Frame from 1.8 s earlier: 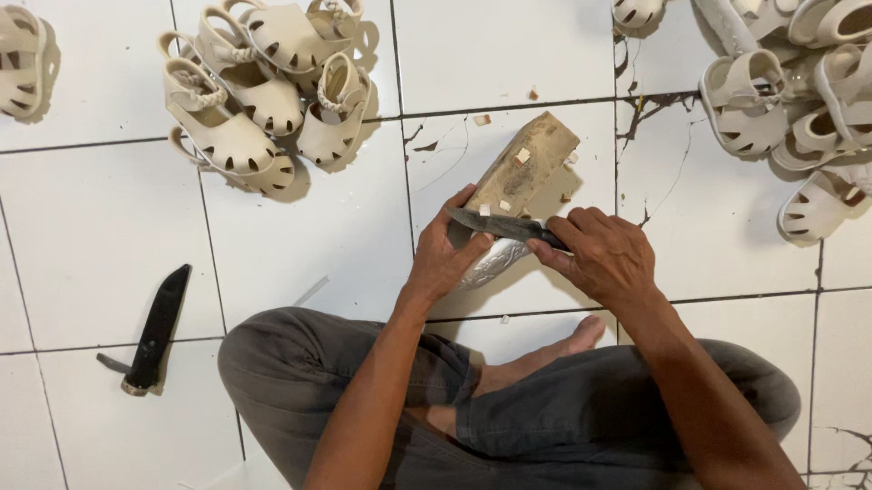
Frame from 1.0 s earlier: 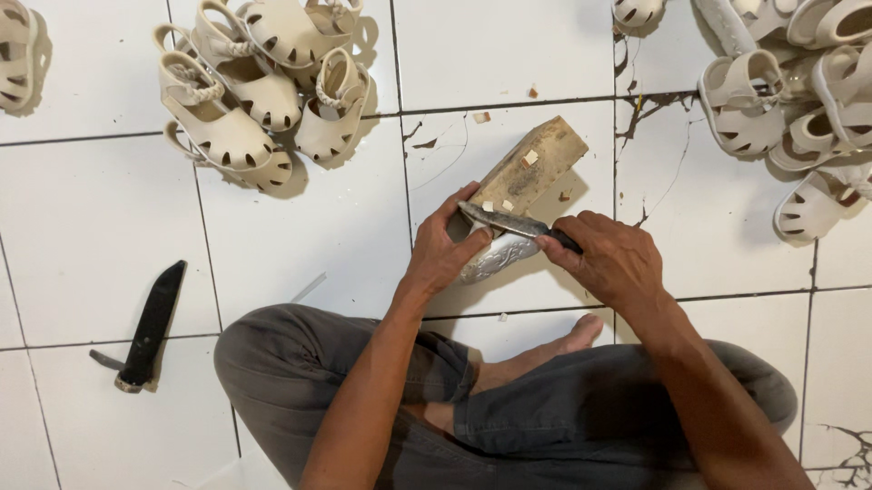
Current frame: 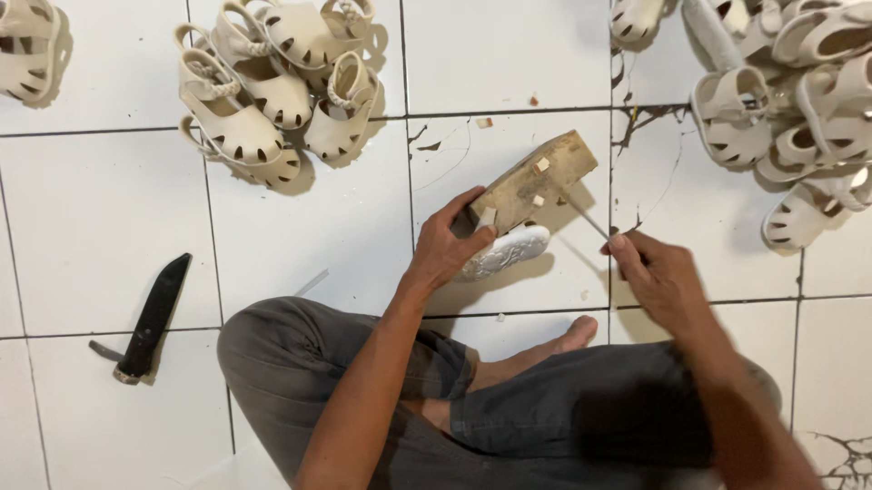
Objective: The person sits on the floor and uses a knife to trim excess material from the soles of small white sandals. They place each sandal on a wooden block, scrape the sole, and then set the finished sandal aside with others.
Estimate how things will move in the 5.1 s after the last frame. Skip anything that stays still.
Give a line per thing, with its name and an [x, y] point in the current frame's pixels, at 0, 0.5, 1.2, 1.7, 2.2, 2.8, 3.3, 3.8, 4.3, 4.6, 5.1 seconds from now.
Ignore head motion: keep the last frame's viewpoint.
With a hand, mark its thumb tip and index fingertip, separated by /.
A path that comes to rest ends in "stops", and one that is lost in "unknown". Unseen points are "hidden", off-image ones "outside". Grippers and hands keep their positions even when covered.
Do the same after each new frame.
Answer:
knife with black handle: [593, 225] [565, 237] [546, 237] [569, 230] [557, 216] [528, 226] [699, 173] [853, 181] [780, 231] [704, 228] [619, 237]
wooden block: [534, 181] [526, 187] [526, 187] [526, 187] [526, 187] [526, 187] [526, 183] [479, 205] [489, 191] [483, 200] [483, 200]
small white sandal: [503, 249] [498, 288] [493, 297] [437, 265] [168, 184] [177, 153] stops
small white sandal: [804, 214] [804, 214] [804, 214] [804, 214] [804, 214] [804, 214] [804, 214] [804, 214] [708, 243] [637, 264] [532, 350]
left hand: [489, 235]/[481, 193] [508, 331]/[471, 246] [495, 339]/[485, 273] [462, 298]/[419, 252] [221, 186]/[175, 182] [195, 165]/[138, 158] [499, 227]/[479, 163] [477, 258]/[435, 194] [506, 270]/[498, 216] [496, 262]/[513, 221] [545, 425]/[512, 306]
right hand: [610, 233]/[604, 249] [538, 280]/[532, 258] [521, 286]/[517, 270] [543, 264]/[531, 259] [542, 245]/[532, 248] [516, 252]/[522, 233] [674, 188]/[692, 194] [825, 185]/[859, 187] [740, 245]/[771, 242] [663, 264]/[690, 256] [586, 314]/[599, 302]

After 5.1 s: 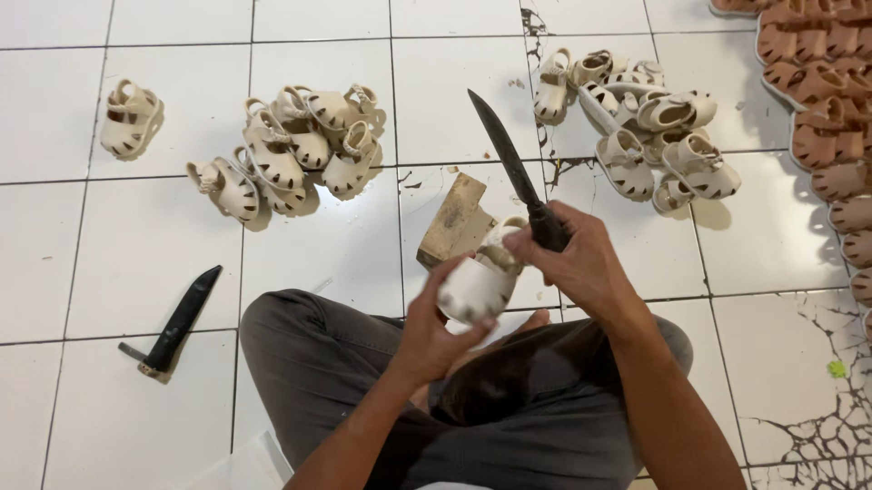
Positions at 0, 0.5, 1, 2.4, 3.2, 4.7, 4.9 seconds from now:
knife with black handle: [525, 188] [546, 213] [522, 208] [486, 246] [487, 237] [473, 263] [472, 262]
small white sandal: [484, 278] [452, 283] [464, 271] [458, 294] [457, 275] [451, 282] [450, 282]
left hand: [496, 328]/[470, 258] [421, 310]/[433, 266] [454, 292]/[439, 259] [444, 270]/[441, 273] [447, 251]/[427, 232] [443, 264]/[430, 232] [445, 263]/[432, 232]
right hand: [513, 240]/[523, 237] [512, 273]/[531, 273] [489, 269]/[508, 265] [462, 292]/[482, 278] [464, 269]/[480, 265] [489, 272]/[506, 272] [490, 273]/[510, 269]

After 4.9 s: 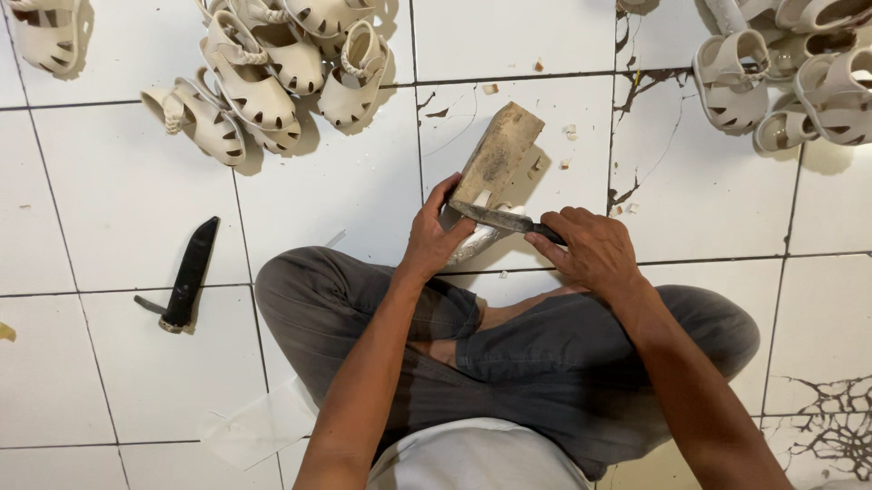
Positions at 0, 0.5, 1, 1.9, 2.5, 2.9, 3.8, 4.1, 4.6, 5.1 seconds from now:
wooden block: [496, 157] [500, 157] [504, 159] [510, 158] stops
right hand: [530, 238]/[553, 231] [539, 241]/[559, 226] [535, 235]/[557, 224] [543, 234]/[562, 220] [539, 233]/[560, 218] [539, 236]/[558, 220] [531, 229]/[550, 213] [527, 228]/[545, 210] [532, 227]/[551, 210] [536, 228]/[556, 213]

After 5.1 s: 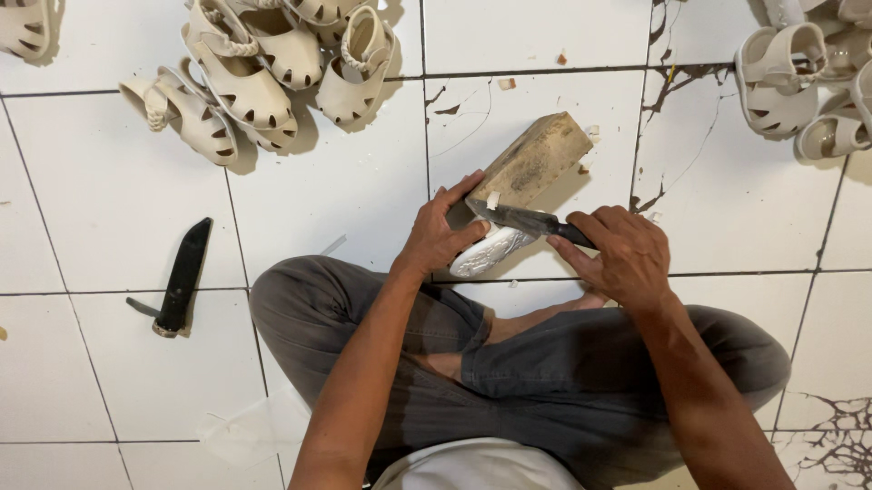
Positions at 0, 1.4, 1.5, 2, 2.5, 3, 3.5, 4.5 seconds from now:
knife with black handle: [531, 222] [518, 215] [521, 218] [514, 216] [512, 212] [550, 220] [617, 195] [615, 256]
small white sandal: [492, 248] [494, 251] [495, 251] [493, 249] [492, 250] [497, 249] [499, 247] [515, 328]
left hand: [486, 229]/[484, 174] [490, 223]/[482, 178] [489, 224]/[483, 177] [491, 224]/[483, 186] [489, 224]/[481, 179] [491, 221]/[485, 174] [493, 219]/[488, 174] [516, 351]/[480, 260]
right hand: [551, 240]/[574, 224] [533, 235]/[554, 223] [538, 237]/[557, 225] [534, 236]/[557, 218] [531, 233]/[555, 218] [562, 237]/[583, 226] [625, 219]/[620, 226] [544, 294]/[559, 299]

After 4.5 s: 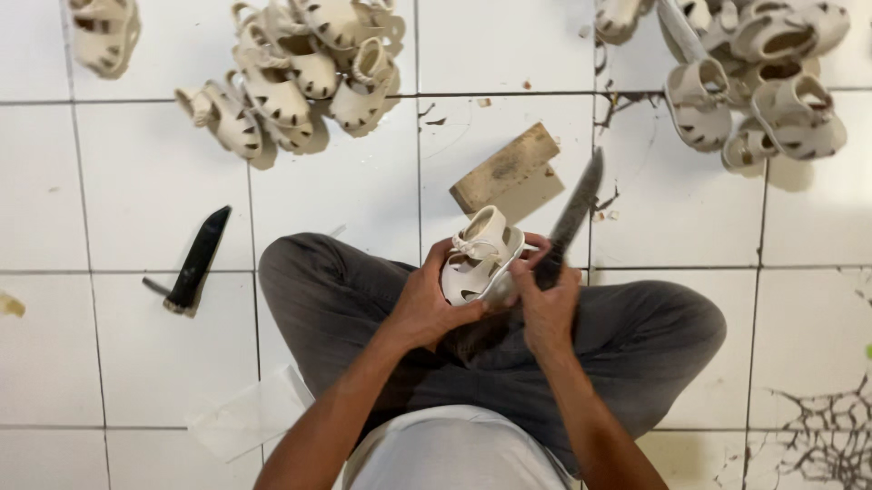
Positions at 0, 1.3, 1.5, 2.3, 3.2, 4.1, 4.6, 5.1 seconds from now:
knife with black handle: [570, 225] [509, 173] [504, 173] [613, 174] [758, 100] [635, 172] [623, 178] [623, 177]
wooden block: [504, 167] [504, 167] [504, 167] [504, 167] [477, 165] stops
small white sandal: [481, 259] [446, 244] [443, 238] [295, 60] [290, 48] stops
small white sandal: [798, 117] [798, 117] [798, 117] [798, 117] [794, 83] [529, 227] [536, 217] [533, 214]
left hand: [488, 305]/[459, 234] [445, 290]/[460, 212] [448, 278]/[454, 214] [340, 129]/[298, 84] [490, 206]/[442, 153] [513, 248]/[497, 199] [523, 240]/[517, 235] [526, 234]/[518, 228]
right hand: [513, 259]/[526, 266] [469, 238]/[495, 232] [474, 229]/[495, 224] [589, 216]/[599, 219] [765, 119]/[780, 113] [557, 222]/[582, 223] [544, 226]/[569, 231] [542, 222]/[569, 229]

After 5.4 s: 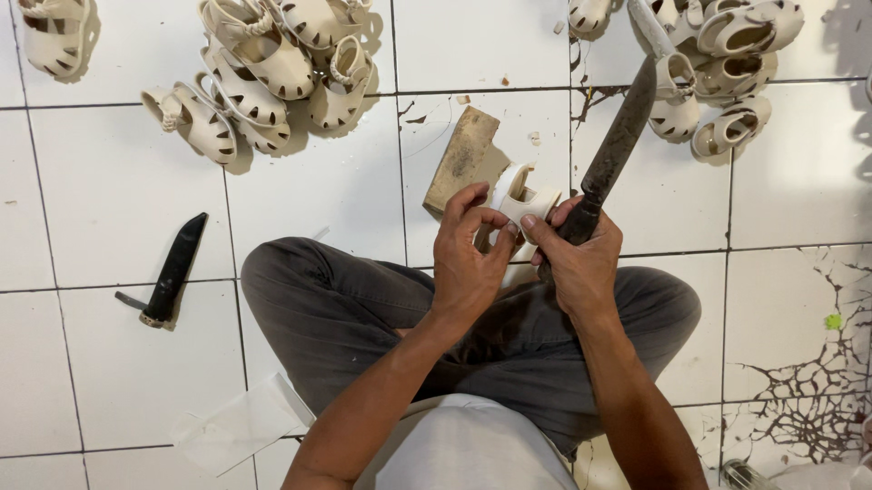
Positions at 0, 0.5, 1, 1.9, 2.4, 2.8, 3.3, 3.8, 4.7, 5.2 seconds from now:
knife with black handle: [604, 170] [572, 170] [496, 157] [484, 210] [480, 216] [480, 213] [483, 213] [476, 204] [481, 208] [475, 200]
wooden block: [461, 161] [461, 161] [459, 161] [447, 140] stops
small white sandal: [519, 210] [492, 240] [398, 175] [425, 200] stops
left hand: [514, 228]/[503, 225] [496, 237]/[491, 238] [392, 172]/[395, 175] [439, 183]/[411, 145] [438, 185]/[418, 154] [441, 192]/[427, 154] stops
right hand: [527, 218]/[555, 223] [512, 209]/[531, 209] [459, 200]/[482, 201] [500, 233]/[502, 232] [492, 233]/[497, 226] [495, 235]/[504, 220] [497, 233]/[506, 213] [494, 227]/[501, 207] [496, 229]/[504, 205] [490, 222]/[497, 196]

